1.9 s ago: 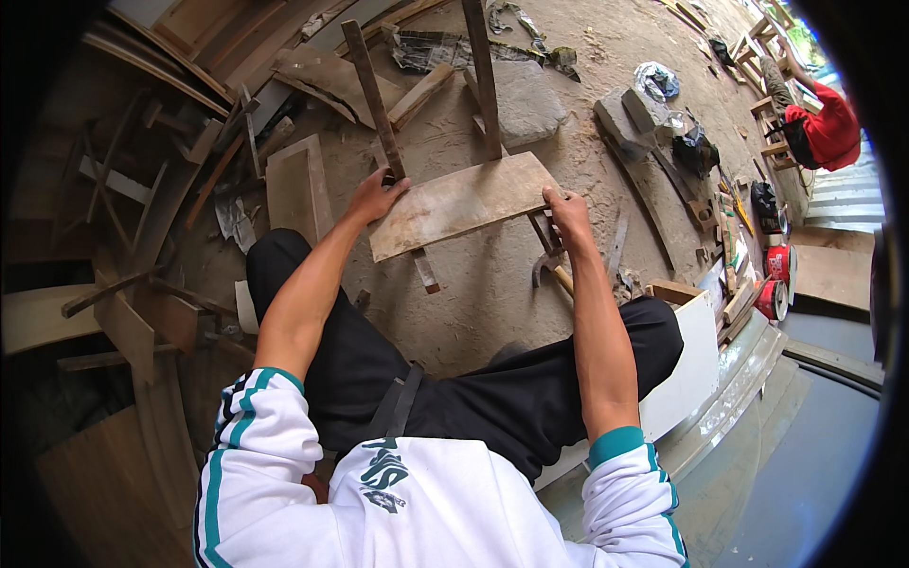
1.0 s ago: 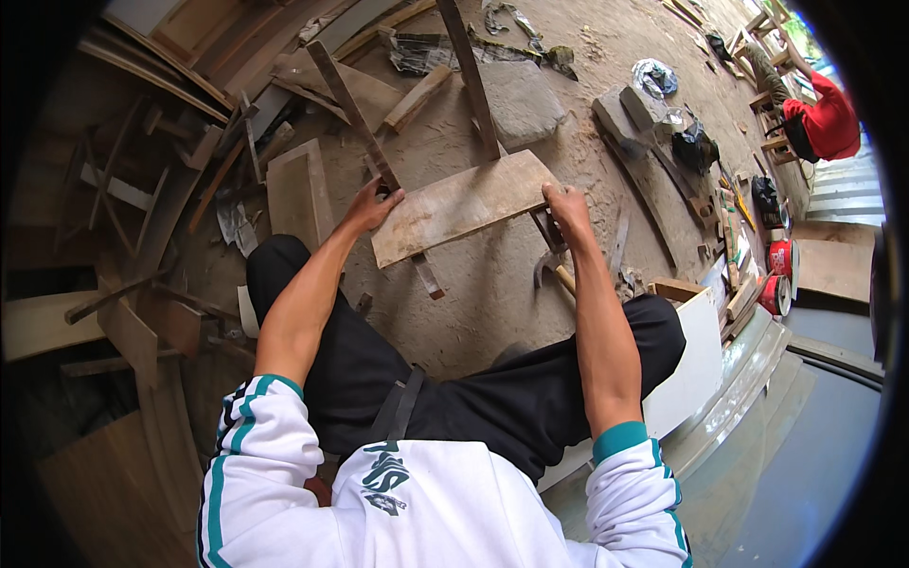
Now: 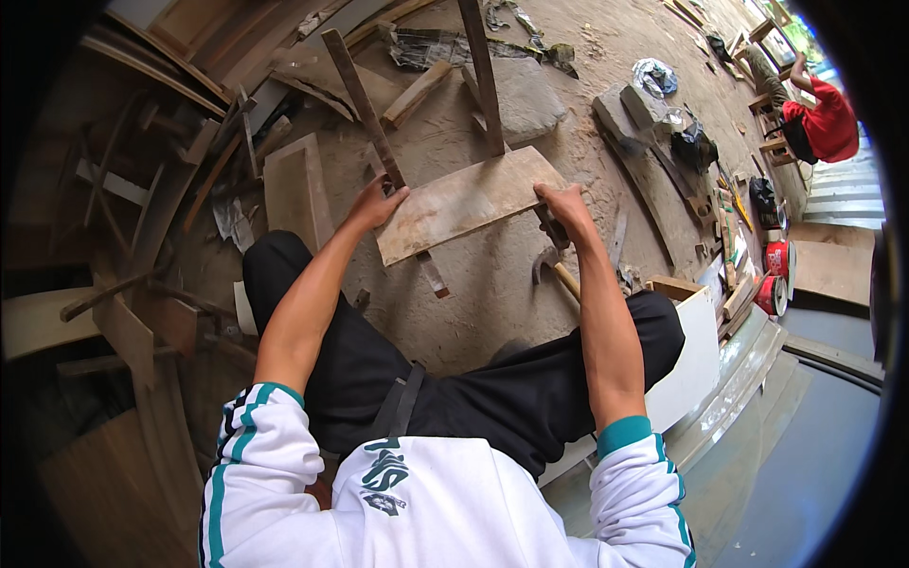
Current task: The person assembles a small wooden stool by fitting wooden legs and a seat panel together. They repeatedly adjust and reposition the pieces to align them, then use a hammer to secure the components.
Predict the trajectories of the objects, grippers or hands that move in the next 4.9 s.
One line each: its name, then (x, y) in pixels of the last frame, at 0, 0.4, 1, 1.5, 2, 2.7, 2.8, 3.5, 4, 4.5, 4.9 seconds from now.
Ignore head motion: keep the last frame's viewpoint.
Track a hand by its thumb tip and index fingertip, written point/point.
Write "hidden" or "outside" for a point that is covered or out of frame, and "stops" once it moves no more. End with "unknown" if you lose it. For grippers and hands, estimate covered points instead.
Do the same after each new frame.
left hand: (409, 189)/(395, 176) (410, 189)/(395, 172) (410, 188)/(397, 176) (412, 188)/(398, 177) (419, 196)/(388, 179) (427, 188)/(387, 179) (427, 189)/(385, 178) (458, 199)/(465, 176) unknown
right hand: (536, 184)/(565, 195) (538, 185)/(567, 193) (542, 182)/(581, 178) (483, 204)/(501, 173) (464, 200)/(499, 171) (458, 208)/(497, 171) (458, 208)/(497, 171) (475, 193)/(490, 168) (550, 212)/(569, 213) (539, 224)/(558, 223) (545, 224)/(561, 221)

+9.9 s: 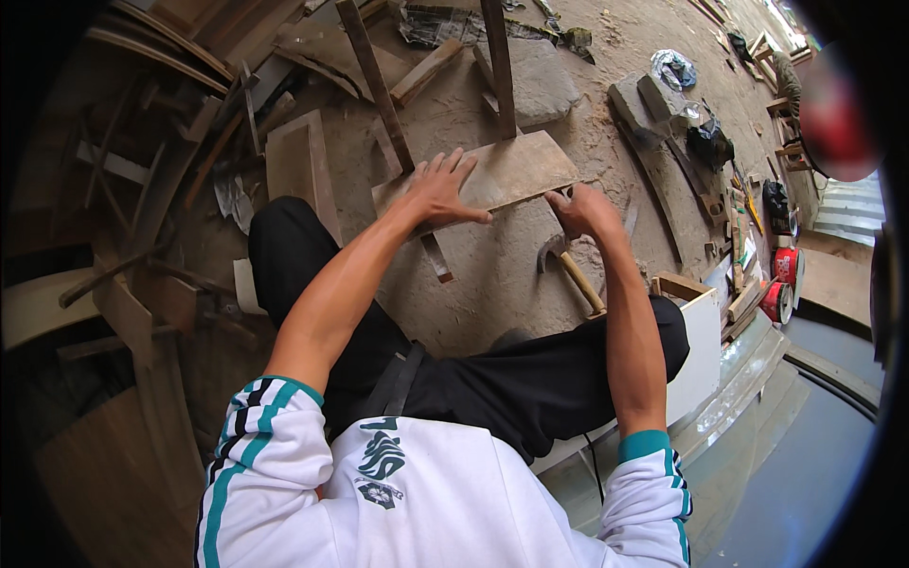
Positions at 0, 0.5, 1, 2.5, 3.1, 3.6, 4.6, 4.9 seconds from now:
right hand: (551, 198)/(576, 206) (562, 196)/(585, 204) (563, 194)/(584, 197) (561, 210)/(572, 187) (559, 212)/(573, 195) (551, 196)/(568, 179) (538, 197)/(560, 175) (540, 192)/(558, 170)

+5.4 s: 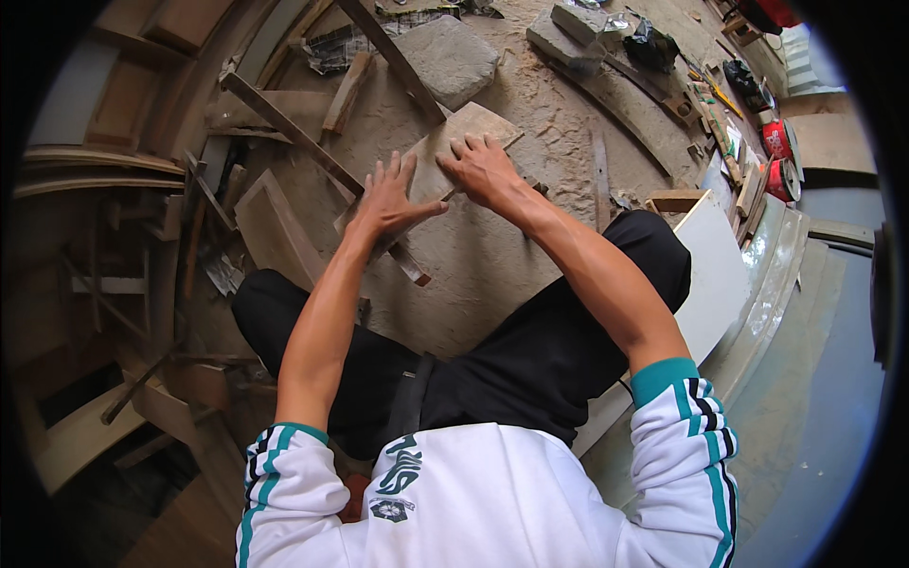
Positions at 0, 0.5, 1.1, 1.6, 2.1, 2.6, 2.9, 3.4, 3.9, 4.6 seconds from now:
pale worn wooden plank: (432, 170) (421, 176) (425, 171) (417, 182) (399, 197) (399, 197) (430, 183) (440, 174) (422, 179) (420, 182)
left hand: (444, 212)/(410, 153) (352, 225)/(339, 218) (420, 235)/(376, 194) (338, 180)/(341, 186) (338, 116)/(330, 148) (425, 147)/(414, 118) (441, 168)/(429, 137) (368, 160)/(357, 165) (328, 235)/(373, 228) (336, 224)/(376, 201)
right hand: (457, 173)/(445, 157) (455, 171)/(442, 160) (464, 172)/(442, 146) (489, 133)/(491, 106) (511, 110)/(535, 120) (540, 119)/(545, 115) (527, 143)/(527, 132) (526, 116)/(533, 100) (499, 109)/(500, 133) (499, 123)/(496, 146)

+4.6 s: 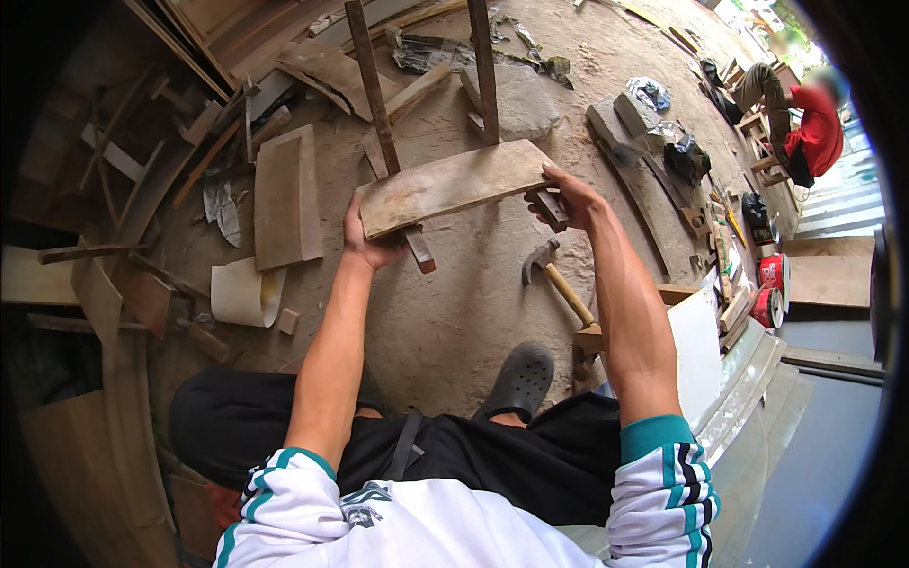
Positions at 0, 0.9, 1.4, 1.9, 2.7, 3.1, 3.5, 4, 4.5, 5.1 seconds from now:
left hand: (359, 192)/(404, 189) (366, 193)/(402, 188) (381, 195)/(398, 198) (382, 196)/(393, 199) (387, 193)/(394, 199) (424, 192)/(410, 176) (426, 198)/(417, 194) stops
right hand: (543, 166)/(532, 187) (542, 164)/(531, 187) (536, 167)/(532, 186) (533, 168)/(530, 187) (542, 161)/(560, 175) (505, 168)/(515, 163) (501, 173)/(512, 174) stops

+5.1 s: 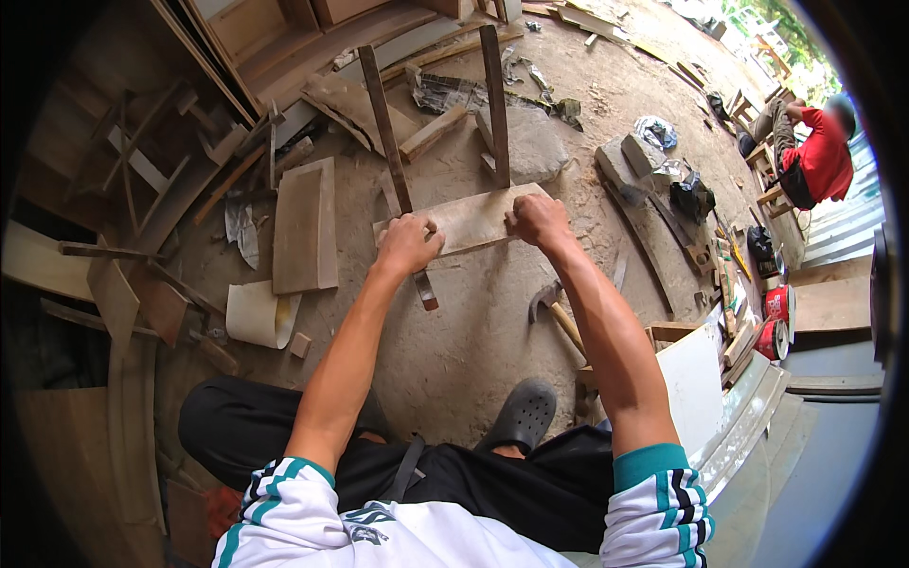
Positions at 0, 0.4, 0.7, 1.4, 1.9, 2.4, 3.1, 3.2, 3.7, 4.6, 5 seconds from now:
narrow tan wooden board: (298, 230) (298, 230) (298, 230) (298, 230) (298, 230) (298, 230) (308, 219) (301, 224) (289, 219) (281, 263) (258, 281)
wide pinkish wooden panel: (327, 224) (327, 224) (327, 224) (327, 224) (327, 224) (327, 224) (327, 224) (327, 224) (313, 224) (292, 213) (241, 126)
left hand: (442, 237)/(429, 229) (431, 208)/(424, 206) (353, 183)/(352, 186) (192, 351)/(205, 369) (267, 346)/(264, 354) (314, 296)/(301, 300) (338, 277)/(287, 254) (334, 281)/(286, 256) (303, 271)/(280, 257) (265, 296)/(257, 300) (217, 152)/(239, 147)
right hand: (510, 216)/(521, 216) (470, 188)/(483, 187) (366, 178)/(379, 178) (273, 309)/(271, 303) (295, 283)/(295, 275) (299, 227)/(307, 224) (322, 240)/(333, 243) (329, 260)/(340, 262) (331, 263)/(348, 267) (316, 208)/(320, 201) (345, 147)/(344, 128)

